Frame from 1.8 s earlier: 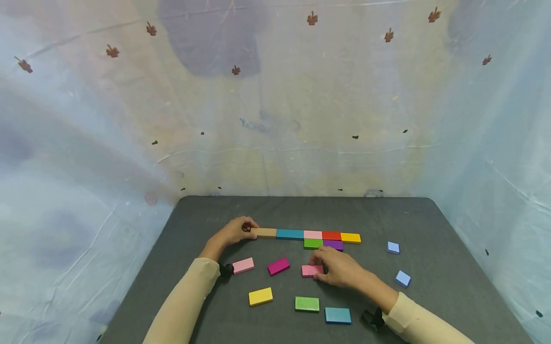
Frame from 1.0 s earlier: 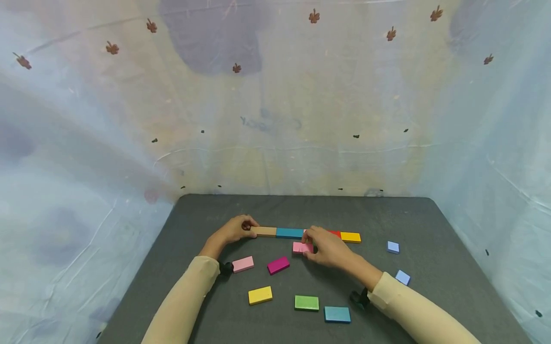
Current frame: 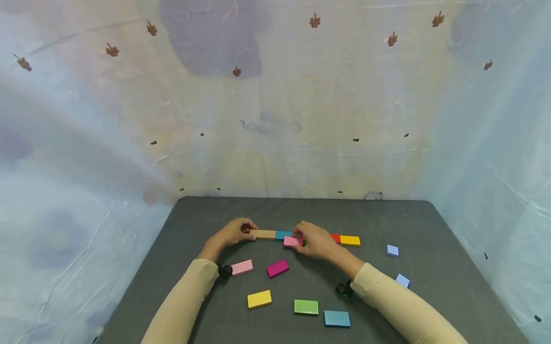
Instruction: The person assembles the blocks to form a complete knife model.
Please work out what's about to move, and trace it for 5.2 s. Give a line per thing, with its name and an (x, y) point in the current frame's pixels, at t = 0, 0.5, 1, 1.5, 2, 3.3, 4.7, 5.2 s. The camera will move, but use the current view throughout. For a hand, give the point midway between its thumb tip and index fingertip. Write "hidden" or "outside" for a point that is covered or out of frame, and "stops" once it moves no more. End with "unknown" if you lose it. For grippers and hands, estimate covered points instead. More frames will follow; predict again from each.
teal rectangular block: (337, 318) (337, 318) (337, 318) (337, 318) (337, 318) (337, 318) (336, 309) (330, 279)
right hand: (290, 244) (290, 246) (291, 247) (290, 247) (291, 247) (323, 285) (337, 313) (330, 284)

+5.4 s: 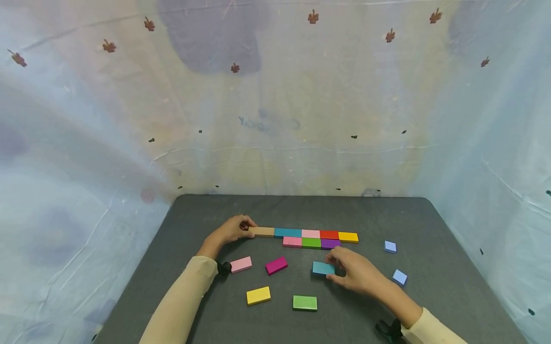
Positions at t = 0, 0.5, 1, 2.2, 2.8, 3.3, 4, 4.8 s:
teal rectangular block: (324, 269) (317, 257) (313, 254) stops
right hand: (324, 273) (317, 261) (313, 257) (311, 256) (312, 256) (310, 272) (305, 305) (306, 308)

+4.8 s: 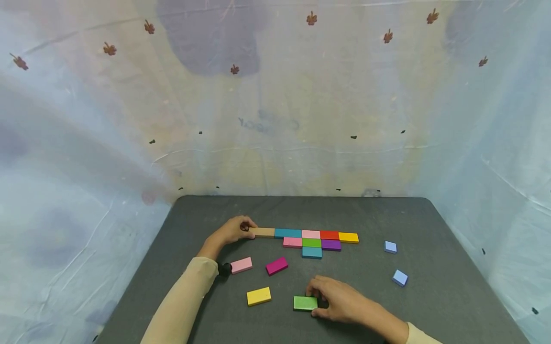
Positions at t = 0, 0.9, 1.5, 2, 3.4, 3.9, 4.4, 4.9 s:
green rectangular block: (306, 303) (319, 279) (330, 261) (333, 254) stops
right hand: (306, 309) (320, 284) (332, 266) (335, 259) (329, 255) (311, 255) (294, 258) (282, 261)

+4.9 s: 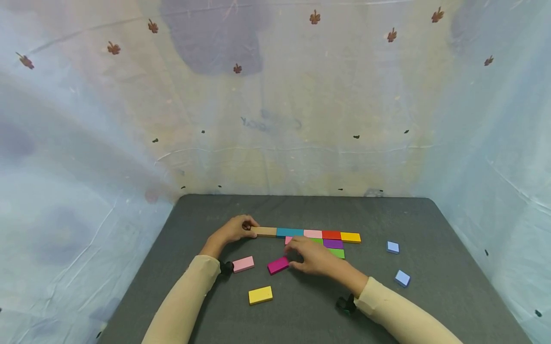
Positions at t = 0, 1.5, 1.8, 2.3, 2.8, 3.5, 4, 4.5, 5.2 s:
magenta rectangular block: (278, 265) (286, 254) (289, 251) (292, 251) stops
right hand: (284, 261) (284, 256) (288, 254) (290, 255) (291, 254) (292, 254) (288, 255) (277, 271) (263, 292)

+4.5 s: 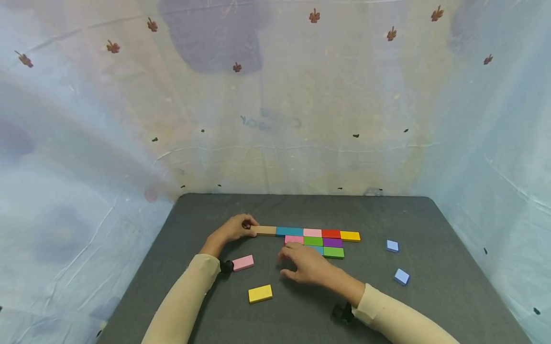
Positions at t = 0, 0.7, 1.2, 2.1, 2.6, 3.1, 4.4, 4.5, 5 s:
yellow rectangular block: (260, 293) (260, 293) (260, 294) (268, 287) (284, 276) (303, 266) (313, 261) stops
right hand: (276, 269) (263, 291) (261, 296) (269, 289) (287, 278) (305, 271) (315, 265) stops

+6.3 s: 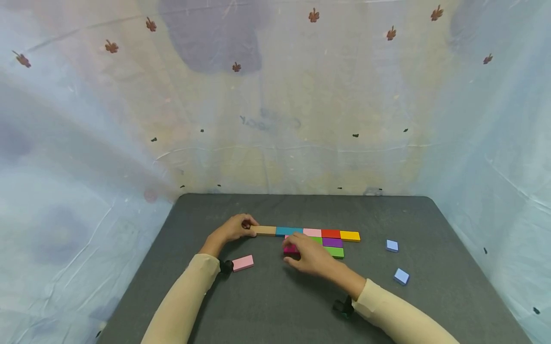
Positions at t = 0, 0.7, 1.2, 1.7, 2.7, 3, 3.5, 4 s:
light pink rectangular block: (243, 263) (243, 263) (243, 263) (243, 263) (263, 259) (273, 257) (287, 257) (292, 258)
right hand: (280, 256) (254, 262) (246, 261) (243, 264) (263, 262) (274, 260) (288, 261) (293, 261)

